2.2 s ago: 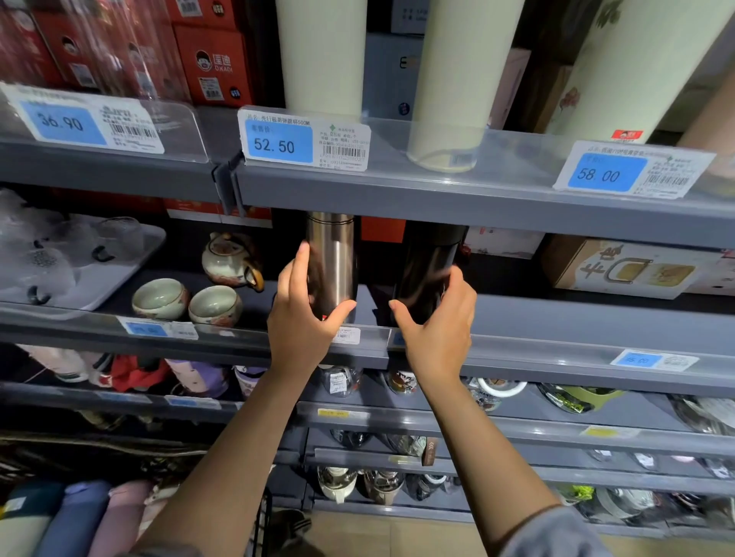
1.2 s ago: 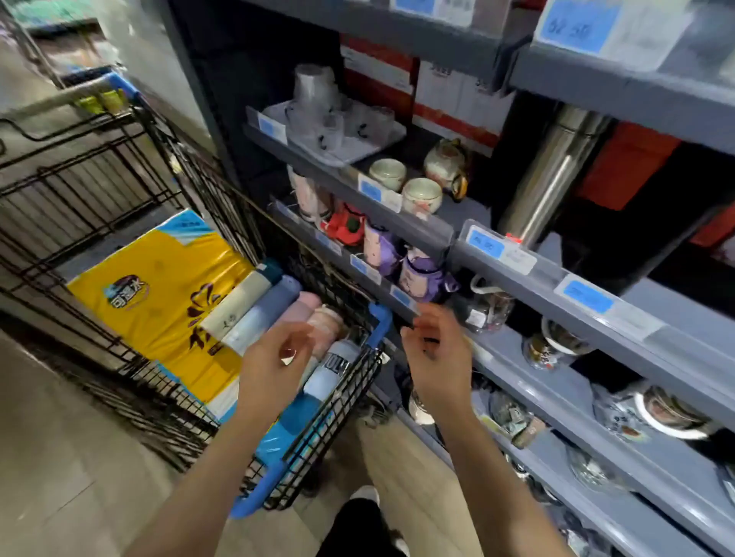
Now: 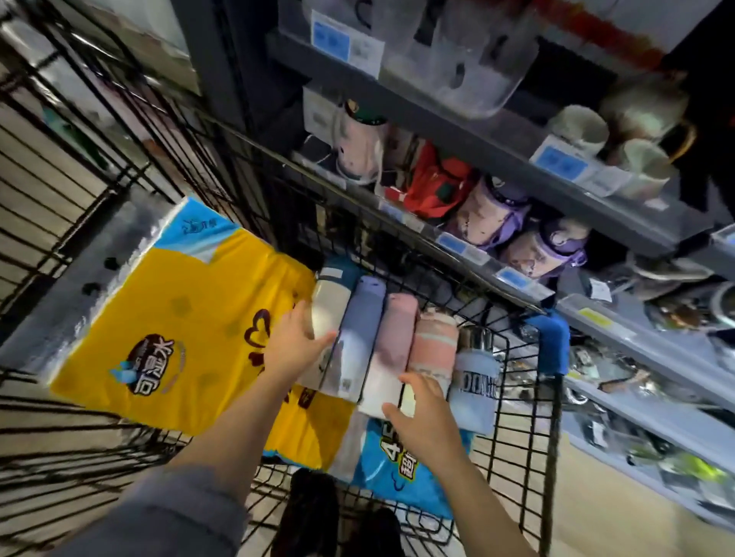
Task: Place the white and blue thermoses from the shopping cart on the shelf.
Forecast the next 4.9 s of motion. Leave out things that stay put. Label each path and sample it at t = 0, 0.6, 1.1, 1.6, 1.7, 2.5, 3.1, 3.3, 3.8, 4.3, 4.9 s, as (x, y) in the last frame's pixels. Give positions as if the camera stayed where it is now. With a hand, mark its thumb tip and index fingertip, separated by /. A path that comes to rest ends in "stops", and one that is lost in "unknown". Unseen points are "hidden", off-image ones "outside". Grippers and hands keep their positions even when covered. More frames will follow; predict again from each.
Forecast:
white thermos with teal lid: (325, 316) (246, 316) (235, 319) (239, 320) (239, 320) (245, 315) (369, 326) (480, 353) outside outside outside
blue-to-white gradient thermos: (355, 336) (356, 332) (350, 339) (348, 342) (347, 346) (342, 352) (486, 383) (652, 453) outside outside outside
left hand: (336, 328)/(304, 300) (254, 335)/(216, 299) (240, 343)/(202, 308) (246, 346)/(202, 307) (247, 345)/(202, 308) (252, 342)/(209, 305) (407, 386)/(365, 329) (561, 454)/(517, 383) outside outside outside
right hand: (385, 401)/(395, 372) (333, 330)/(376, 309) (328, 343)/(372, 314) (323, 348)/(367, 314) (321, 352)/(369, 320) (318, 361)/(366, 320) (457, 406)/(542, 351) (617, 483)/outside outside outside outside

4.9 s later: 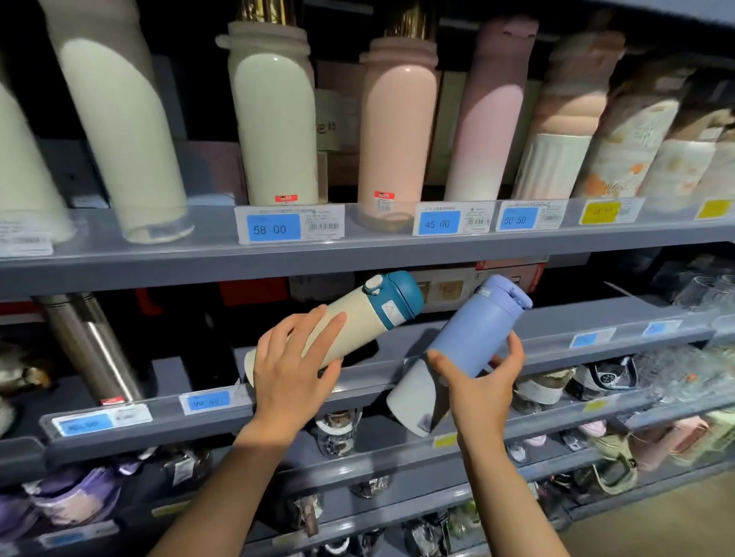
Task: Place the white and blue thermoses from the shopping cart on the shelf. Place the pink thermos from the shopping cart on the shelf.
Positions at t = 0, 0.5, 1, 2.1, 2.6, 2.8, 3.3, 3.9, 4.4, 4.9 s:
white thermos with teal lid: (339, 330) (344, 311) (308, 326) (305, 325) (302, 326) (304, 334) (304, 334) (304, 334) hidden hidden
blue-to-white gradient thermos: (462, 353) (467, 318) (413, 309) (380, 317) (380, 317) (380, 317) (380, 317) hidden hidden hidden
left hand: (334, 350)/(336, 311) (355, 327)/(336, 294) (340, 326)/(288, 301) (341, 325)/(281, 302) (339, 334)/(277, 310) (320, 347)/(277, 326) (305, 469)/(294, 452) outside unknown
right hand: (435, 353)/(504, 324) (446, 309)/(508, 305) (388, 304)/(451, 282) (361, 338)/(406, 288) (360, 338)/(407, 291) (379, 349)/(405, 306) (379, 434)/(373, 406) outside outside outside

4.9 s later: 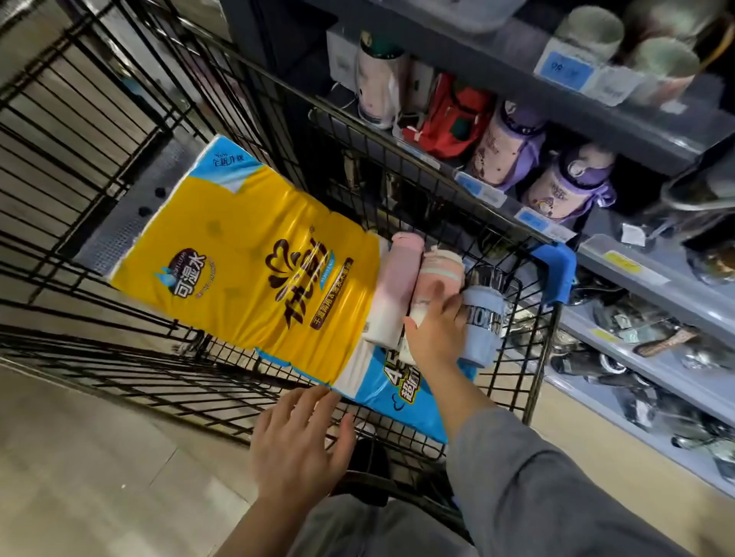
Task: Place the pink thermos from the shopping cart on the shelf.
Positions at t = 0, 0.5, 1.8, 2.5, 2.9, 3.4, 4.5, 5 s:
pink-to-white gradient thermos: (393, 289) (393, 289) (385, 285) (339, 297) (341, 292) (366, 259) outside outside
white thermos with peach-pink sleeve: (433, 301) (432, 302) (421, 328) (419, 327) (407, 329) (492, 312) outside outside
left hand: (346, 410)/(334, 396) (345, 412)/(335, 397) (396, 300)/(371, 256) (349, 320)/(327, 283) (348, 316)/(320, 278) (381, 306)/(340, 246) outside outside
right hand: (405, 317)/(443, 284) (410, 321)/(443, 284) (405, 352)/(433, 305) (393, 332)/(433, 286) (395, 339)/(429, 289) (451, 337)/(553, 268) unknown

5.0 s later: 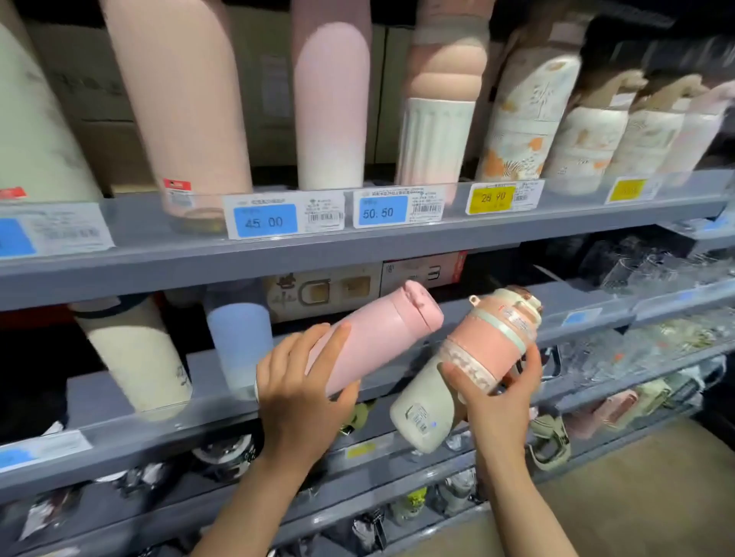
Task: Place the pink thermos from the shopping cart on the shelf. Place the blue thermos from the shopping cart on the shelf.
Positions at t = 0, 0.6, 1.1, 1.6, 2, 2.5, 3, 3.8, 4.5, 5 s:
pink-to-white gradient thermos: (362, 342) (392, 296) (336, 310) stops
white thermos with peach-pink sleeve: (469, 368) (506, 289) (490, 286) stops
left hand: (346, 371)/(343, 323) (390, 313)/(369, 284) (370, 315)/(305, 303) (370, 319)/(311, 304) (368, 320)/(309, 304) (367, 327)/(316, 308) (346, 390)/(319, 370) unknown
right hand: (446, 367)/(522, 330) (489, 282)/(556, 270) (468, 295)/(524, 254) (472, 302)/(503, 253) (484, 301)/(515, 254) (478, 311)/(521, 260) (489, 350)/(493, 321) unknown

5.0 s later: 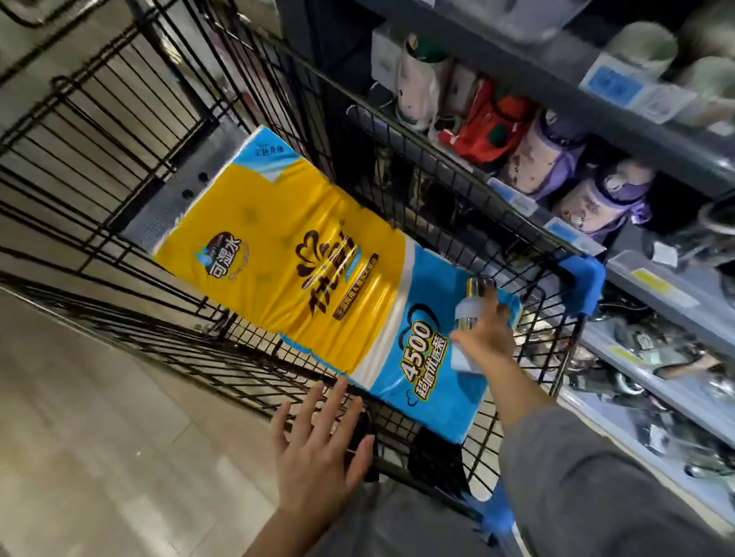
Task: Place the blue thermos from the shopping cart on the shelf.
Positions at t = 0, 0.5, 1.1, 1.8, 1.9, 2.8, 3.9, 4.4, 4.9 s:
light blue thermos with silver cap: (472, 327) (434, 354) (438, 355) (624, 409) outside hidden hidden hidden hidden
left hand: (366, 426)/(353, 400) (368, 425)/(355, 396) (376, 436)/(357, 393) (464, 454)/(441, 425) (543, 472)/(524, 439) outside outside outside outside
right hand: (452, 334)/(489, 288) (418, 369)/(449, 318) (427, 372)/(451, 325) (570, 417)/(670, 361) (683, 466)/outside unknown

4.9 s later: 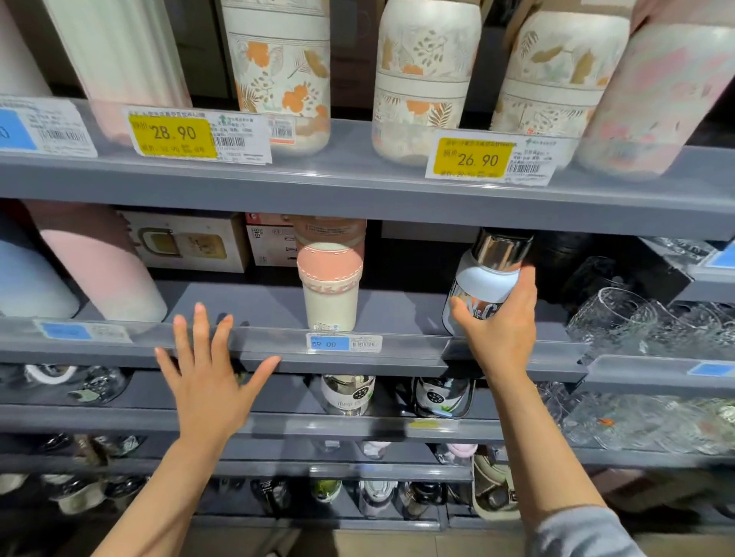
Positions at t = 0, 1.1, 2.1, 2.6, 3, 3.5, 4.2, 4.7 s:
blue-to-white gradient thermos: (25, 276) (25, 276) (25, 276) (25, 276) (25, 276) (25, 276) (17, 264) (118, 268)
pink-to-white gradient thermos: (98, 262) (98, 262) (93, 258) (128, 264) (228, 266) (195, 268) (210, 268) (215, 270)
white thermos with peach-pink sleeve: (331, 277) (331, 277) (337, 273) (360, 275) stops
left hand: (274, 357)/(228, 322) (264, 352)/(234, 316) (129, 281)/(29, 235) (164, 293)/(78, 237) (252, 293)/(193, 241) (167, 298)/(105, 245) (17, 275)/outside (100, 279)/(37, 224)
right hand: (453, 302)/(511, 269) (468, 320)/(513, 293) (298, 286)/(372, 248) (321, 286)/(395, 254) (326, 288)/(398, 253) (271, 318)/(314, 283) (193, 288)/(263, 250) (201, 290)/(259, 250)

